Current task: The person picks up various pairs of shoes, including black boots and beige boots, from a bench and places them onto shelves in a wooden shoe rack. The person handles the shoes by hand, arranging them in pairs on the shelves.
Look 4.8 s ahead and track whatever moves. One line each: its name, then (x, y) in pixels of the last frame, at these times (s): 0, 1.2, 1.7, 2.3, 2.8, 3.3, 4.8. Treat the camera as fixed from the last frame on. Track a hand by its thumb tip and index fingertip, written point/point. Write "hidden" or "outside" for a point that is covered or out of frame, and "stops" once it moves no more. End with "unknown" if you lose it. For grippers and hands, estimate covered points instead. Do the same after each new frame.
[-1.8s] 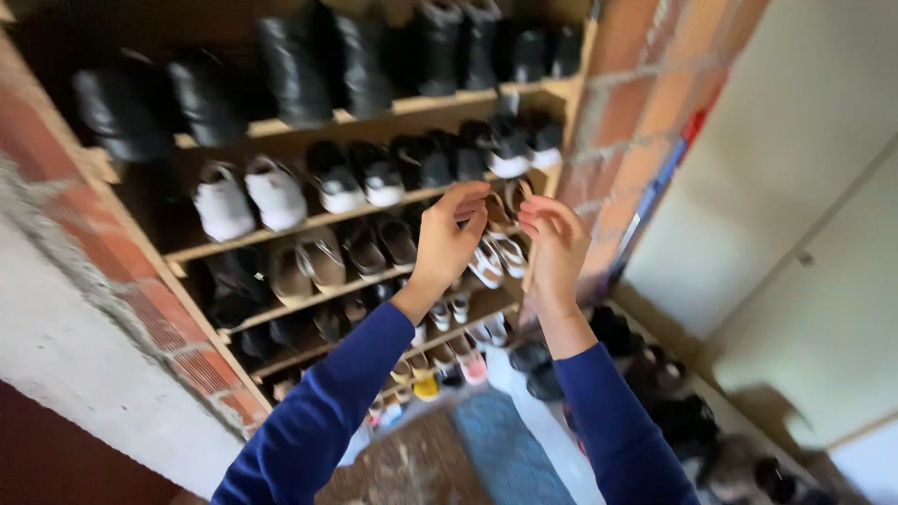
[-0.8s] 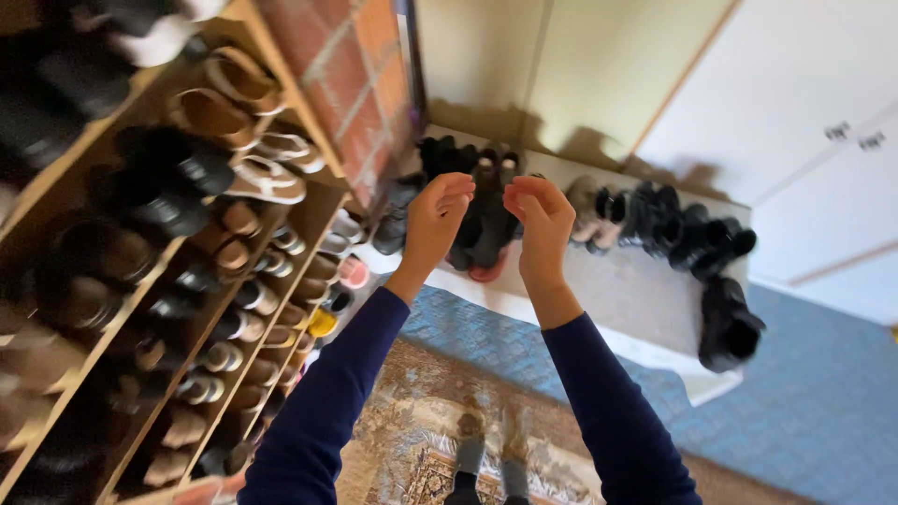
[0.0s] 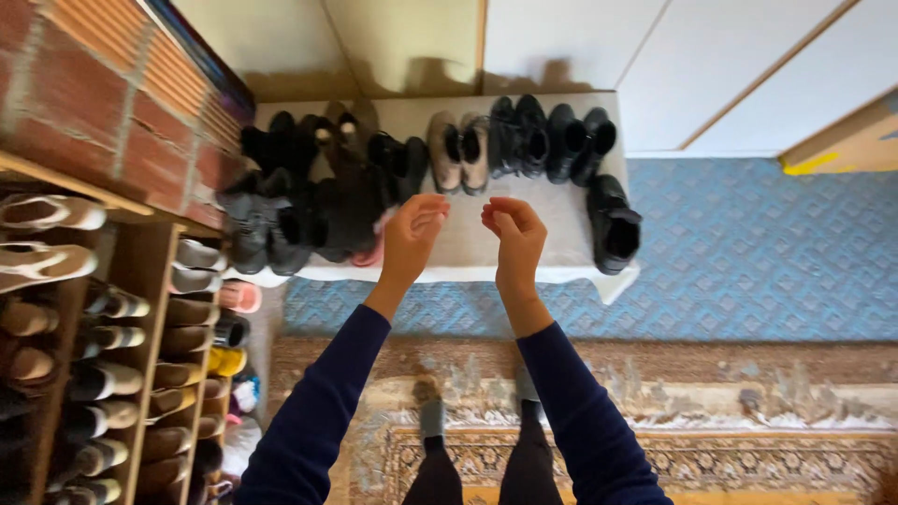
black low-cut work shoe: (613, 224) (613, 224) (593, 218) (600, 220) (621, 217) (607, 213) outside
left hand: (442, 217)/(444, 198) (578, 223)/(575, 215) (573, 222)/(569, 216) (569, 227)/(565, 219) (613, 266)/(595, 231) (626, 287)/(558, 234) outside
right hand: (498, 213)/(491, 199) (599, 251)/(608, 235) (579, 265)/(586, 256) (590, 259)/(598, 255) (608, 255)/(619, 253) (607, 253)/(620, 251) outside

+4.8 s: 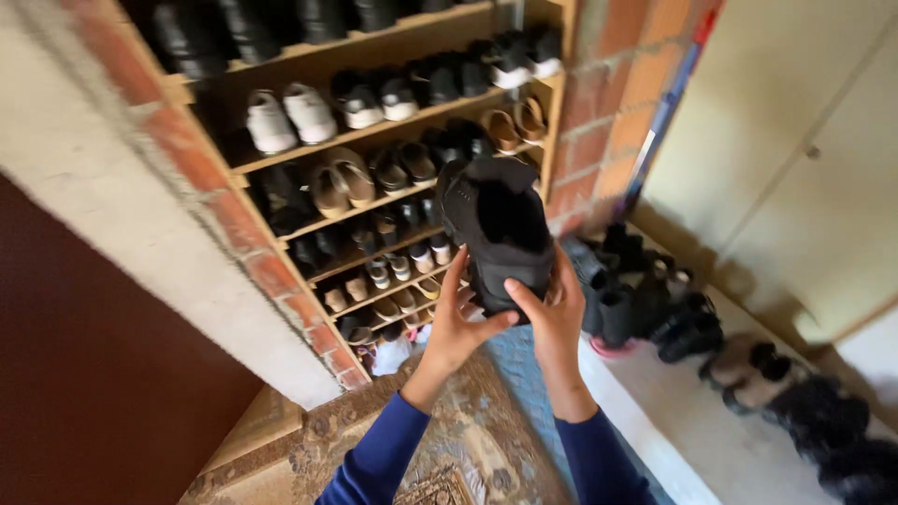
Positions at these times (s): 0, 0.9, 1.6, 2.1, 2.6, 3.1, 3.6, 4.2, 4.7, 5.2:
black low-cut work shoe: (498, 236) outside outside outside outside outside outside outside stops
left hand: (520, 321)/(466, 248) (451, 63)/(347, 6) outside outside outside outside outside outside outside outside
right hand: (506, 282)/(551, 240) (407, 17)/outside outside outside outside outside outside outside outside outside

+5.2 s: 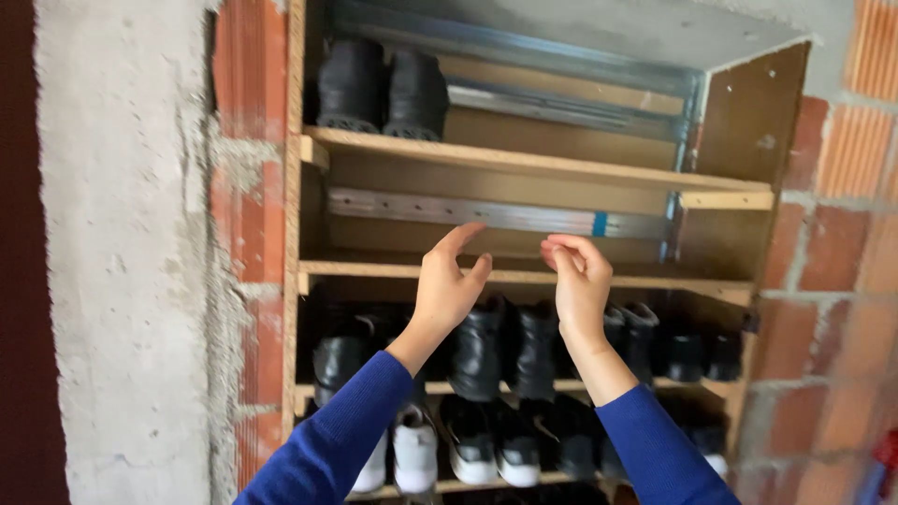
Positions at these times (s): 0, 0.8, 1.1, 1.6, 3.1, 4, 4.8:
left hand: (487, 254)/(481, 224) (653, 475)/(645, 440) outside outside outside outside outside
right hand: (554, 249)/(549, 237) (719, 476)/(708, 456) outside outside outside outside outside

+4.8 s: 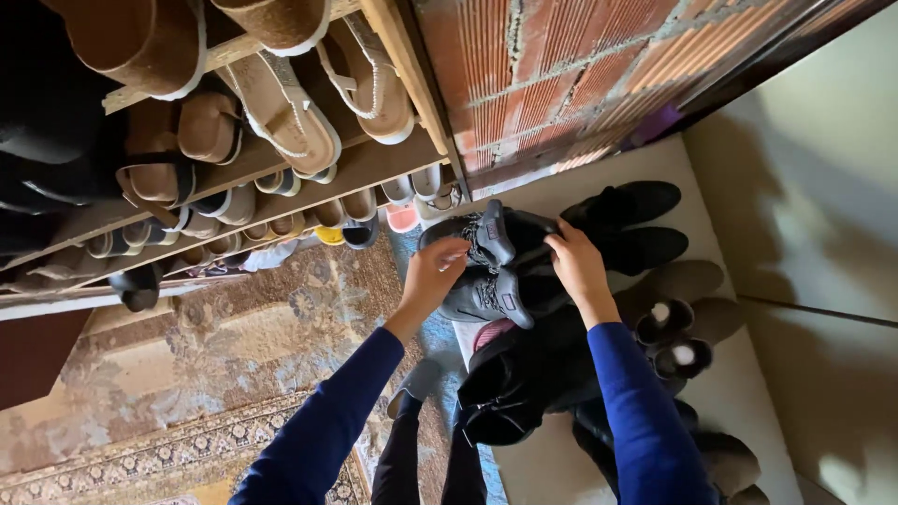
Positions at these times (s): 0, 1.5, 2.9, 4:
dark lace-up ankle boot: (487, 234) (417, 241) outside hidden
left hand: (464, 257)/(470, 243) (417, 280)/(411, 250) unknown
right hand: (556, 249)/(548, 240) (464, 246)/(452, 242) outside unknown

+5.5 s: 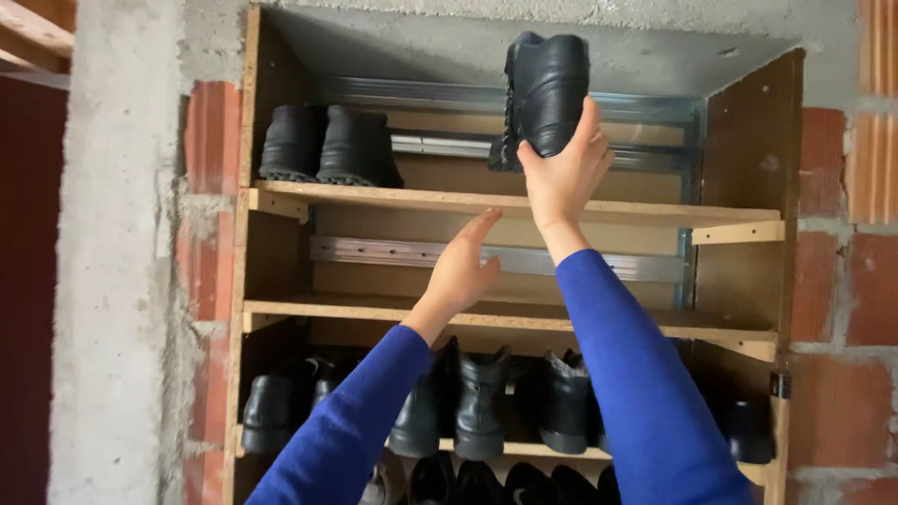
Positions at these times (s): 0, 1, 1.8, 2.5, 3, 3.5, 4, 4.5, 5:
dark lace-up ankle boot: (543, 101) (527, 141) (525, 146) (530, 151) (530, 151) hidden hidden hidden hidden
left hand: (494, 259)/(500, 211) (492, 240)/(490, 200) (496, 247)/(491, 209) (511, 243)/(508, 211) (563, 300)/(565, 271) (665, 420)/(672, 395) outside outside outside
right hand: (527, 147)/(589, 100) (525, 160)/(570, 129) (524, 170)/(575, 136) (562, 227)/(586, 207) (619, 316)/(615, 295) (730, 442)/(725, 420) outside outside outside

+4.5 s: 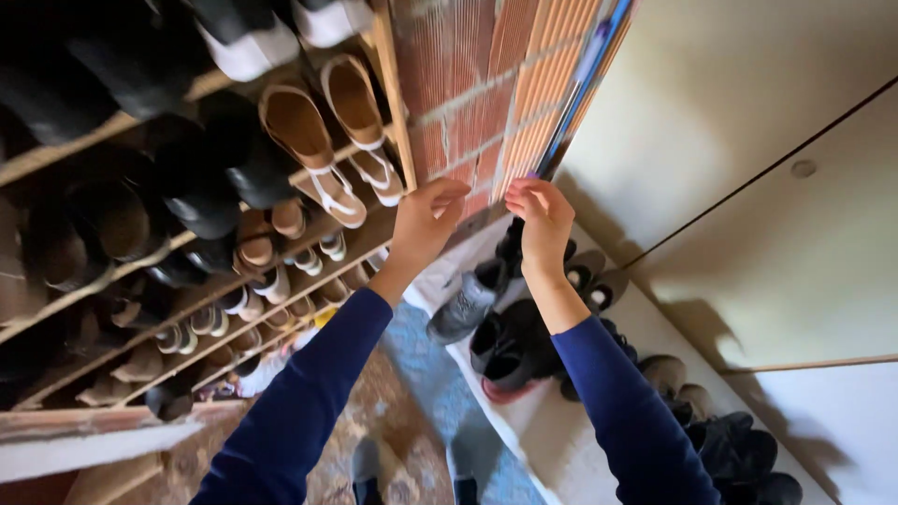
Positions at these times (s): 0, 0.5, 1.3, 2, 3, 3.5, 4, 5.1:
dark lace-up ankle boot: (467, 304) (467, 304) (476, 306) (461, 293) (365, 296) (282, 342) (82, 411) hidden
left hand: (461, 201)/(469, 186) (452, 268)/(458, 263) (448, 290)/(453, 286) (440, 303)/(443, 291) (361, 315)/(361, 303) (238, 368)/(243, 344) outside unknown
right hand: (520, 190)/(516, 184) (513, 269)/(510, 262) (510, 290)/(506, 289) (471, 293)/(467, 287) (384, 305)/(379, 252) (318, 430)/(320, 317) outside/(215, 388) unknown

